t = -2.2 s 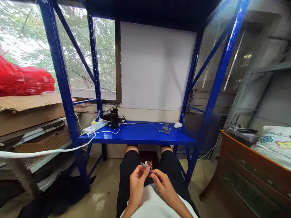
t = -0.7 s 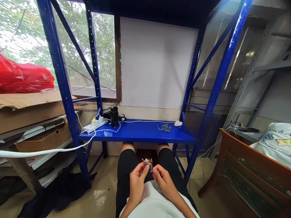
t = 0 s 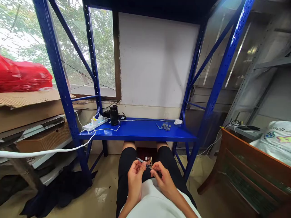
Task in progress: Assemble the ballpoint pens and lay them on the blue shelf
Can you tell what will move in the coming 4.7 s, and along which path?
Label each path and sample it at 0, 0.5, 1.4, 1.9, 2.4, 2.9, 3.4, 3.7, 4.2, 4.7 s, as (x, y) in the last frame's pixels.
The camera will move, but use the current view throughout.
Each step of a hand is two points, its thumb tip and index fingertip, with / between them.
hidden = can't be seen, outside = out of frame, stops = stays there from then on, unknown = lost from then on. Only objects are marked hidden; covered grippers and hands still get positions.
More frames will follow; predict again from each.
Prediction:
grey ballpoint pen: (145, 164) (143, 162) (145, 161) (145, 162) (151, 164) (152, 166) (151, 165) (151, 164) (149, 164) (148, 164)
left hand: (145, 162)/(144, 164) (139, 160)/(140, 158) (142, 161)/(141, 159) (141, 161)/(140, 159) (153, 166)/(153, 164) (154, 167)/(155, 166) (154, 167)/(154, 166) (154, 166)/(154, 165) (152, 165)/(152, 163) (148, 163)/(149, 162)
right hand: (152, 170)/(151, 171) (153, 170)/(150, 169) (155, 167)/(155, 165) (156, 167)/(155, 168) (155, 169)/(153, 167) (155, 169)/(155, 170) stops

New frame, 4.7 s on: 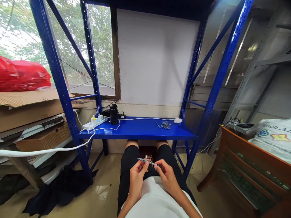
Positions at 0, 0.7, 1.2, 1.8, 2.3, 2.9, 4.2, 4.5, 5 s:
grey ballpoint pen: (148, 162) (147, 161) (146, 161) (146, 161) (146, 162) (150, 165) (171, 163) (159, 167) (152, 160)
left hand: (148, 162)/(149, 160) (147, 161)/(148, 160) (145, 160)/(145, 160) (145, 161)/(146, 161) (146, 162)/(147, 161) (152, 166)/(153, 164) (160, 172)/(161, 178) (159, 172)/(159, 166) (145, 161)/(147, 159)
right hand: (156, 166)/(154, 168) (158, 166)/(157, 176) (157, 166)/(157, 172) (154, 167)/(153, 167) (156, 166)/(155, 171) (161, 161)/(160, 166) (181, 151)/(183, 159) (170, 151)/(171, 163) (157, 166)/(156, 165)

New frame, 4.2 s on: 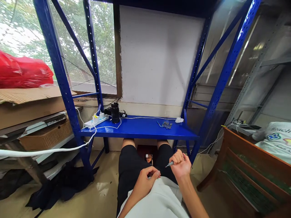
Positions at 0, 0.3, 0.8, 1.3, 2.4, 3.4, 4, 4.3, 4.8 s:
grey ballpoint pen: (172, 163) (160, 166) (153, 159) (174, 128) hidden hidden hidden hidden hidden
blue ballpoint pen: (159, 124) (159, 124) (159, 124) (159, 124) (159, 124) (150, 115) (168, 179) (169, 177) (151, 159)
left hand: (160, 172)/(161, 177) (160, 172)/(160, 165) (146, 160)/(148, 158) (156, 167)/(157, 171) (154, 168)/(155, 175) (154, 168)/(155, 175) (150, 165)/(152, 159) (171, 180)/(176, 173) (150, 156)/(154, 154)
right hand: (182, 151)/(184, 159) (171, 151)/(172, 163) (158, 166)/(156, 164) (171, 132)/(172, 130) (167, 129)/(169, 127) (154, 121)/(151, 119) (156, 158)/(158, 165) unknown

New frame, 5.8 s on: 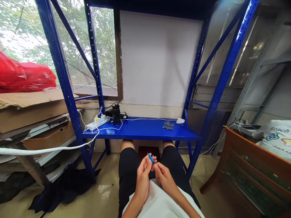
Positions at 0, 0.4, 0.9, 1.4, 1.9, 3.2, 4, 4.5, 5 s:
blue ballpoint pen: (154, 162) (153, 163) (152, 163) (154, 162) (149, 161) (143, 161) (154, 164) stops
left hand: (151, 161)/(152, 157) (154, 162)/(155, 159) (155, 162)/(154, 164) (153, 161)/(154, 159) (149, 160)/(149, 158) (142, 160)/(141, 157) (156, 165)/(155, 163) stops

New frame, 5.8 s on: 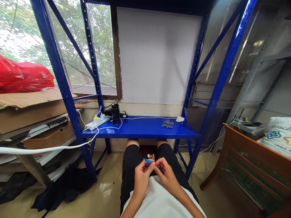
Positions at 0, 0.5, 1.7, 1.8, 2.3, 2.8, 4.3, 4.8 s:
left hand: (154, 163)/(155, 161) (154, 162)/(155, 160) (154, 161)/(155, 159) (153, 161)/(154, 159) (153, 161)/(153, 160) (151, 159)/(152, 159) (147, 158)/(149, 159) (148, 158)/(149, 158)

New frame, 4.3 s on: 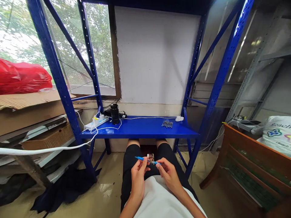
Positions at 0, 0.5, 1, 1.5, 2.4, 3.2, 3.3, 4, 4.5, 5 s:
blue ballpoint pen: (147, 160) (147, 160) (149, 161) (149, 161) (173, 158) (174, 157) (174, 158) (171, 163) (172, 129) (168, 126)
left hand: (147, 158)/(149, 158) (147, 158)/(149, 158) (148, 158)/(150, 158) (148, 159)/(151, 158) (167, 175)/(169, 184) (166, 174)/(168, 184) (166, 174)/(168, 184) (166, 174)/(168, 183) (164, 173)/(166, 183) (163, 174)/(164, 183)
right hand: (157, 164)/(156, 166) (156, 165)/(155, 167) (156, 167)/(155, 165) (157, 165)/(156, 169) (175, 154)/(176, 155) (177, 155)/(178, 155) (177, 154)/(177, 154) (175, 154)/(175, 152) (177, 133)/(177, 133) (170, 129)/(170, 127)

